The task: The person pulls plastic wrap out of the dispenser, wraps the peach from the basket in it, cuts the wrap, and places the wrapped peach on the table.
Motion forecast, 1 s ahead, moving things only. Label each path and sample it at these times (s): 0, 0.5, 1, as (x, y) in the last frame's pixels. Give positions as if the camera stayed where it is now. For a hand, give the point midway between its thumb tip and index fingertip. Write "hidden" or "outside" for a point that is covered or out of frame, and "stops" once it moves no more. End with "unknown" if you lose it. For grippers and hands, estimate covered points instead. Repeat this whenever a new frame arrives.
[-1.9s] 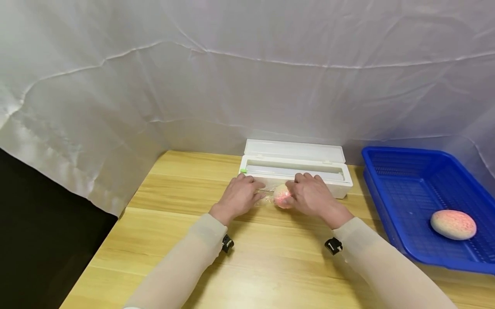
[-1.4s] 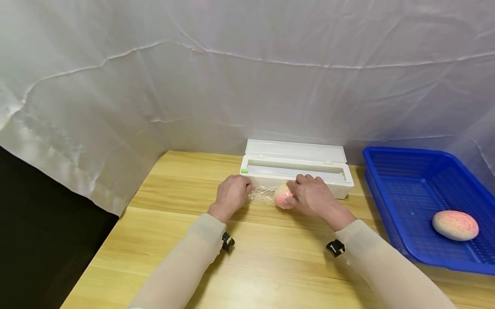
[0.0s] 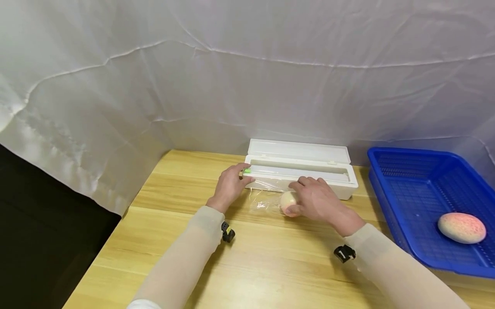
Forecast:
right hand: (290, 199) (284, 185) (258, 170)

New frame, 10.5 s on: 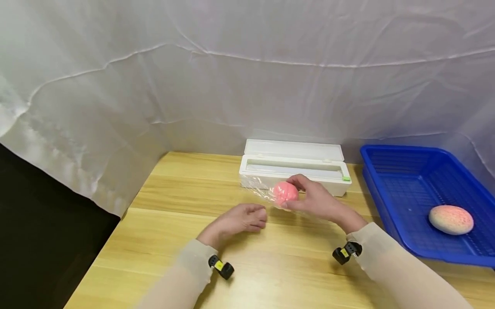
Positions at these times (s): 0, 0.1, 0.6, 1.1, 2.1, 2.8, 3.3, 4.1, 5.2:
pink and cream peach: (285, 195) (282, 198) (281, 207) (290, 209) (271, 221) (276, 227) (276, 231) (280, 227) (284, 214)
sheet of clear plastic wrap: (278, 194) (274, 196) (273, 205) (283, 209) (277, 215) (281, 221) (280, 225) (285, 222) (287, 213)
left hand: (267, 212) (276, 210) (266, 190) (251, 179) (279, 218) (288, 221) (289, 223) (291, 226) (294, 215)
right hand: (285, 194) (283, 195) (283, 208) (290, 207) (314, 181) (306, 192) (300, 183) (306, 182) (296, 181)

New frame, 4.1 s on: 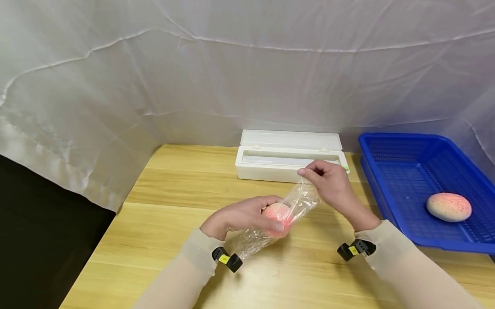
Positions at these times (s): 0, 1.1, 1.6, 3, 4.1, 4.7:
pink and cream peach: (277, 220) (281, 207) (280, 201) (284, 209) (284, 198) (281, 198)
sheet of clear plastic wrap: (282, 215) (284, 206) (286, 199) (291, 199) (291, 194) (293, 186)
left hand: (288, 219) (291, 207) (289, 200) (287, 209) (289, 198) (290, 196)
right hand: (303, 174) (293, 173) (299, 167) (294, 183) (290, 192) (293, 193)

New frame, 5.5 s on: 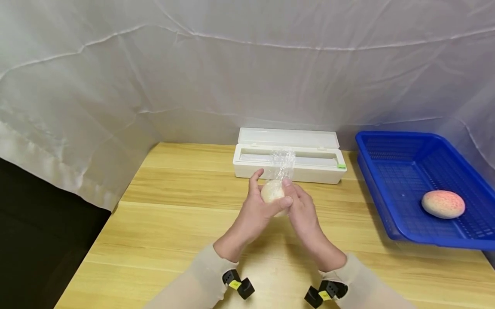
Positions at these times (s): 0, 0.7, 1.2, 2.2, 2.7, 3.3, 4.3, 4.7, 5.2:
sheet of clear plastic wrap: (279, 181) (279, 186) (278, 182) (276, 189) (270, 189) (275, 190) (283, 190) stops
left hand: (278, 181) (274, 177) (271, 173) (272, 179) (270, 179) (270, 179) (275, 177) stops
right hand: (283, 183) (289, 185) (281, 181) (279, 191) (273, 194) (281, 187) (288, 181) (285, 183) (289, 184)

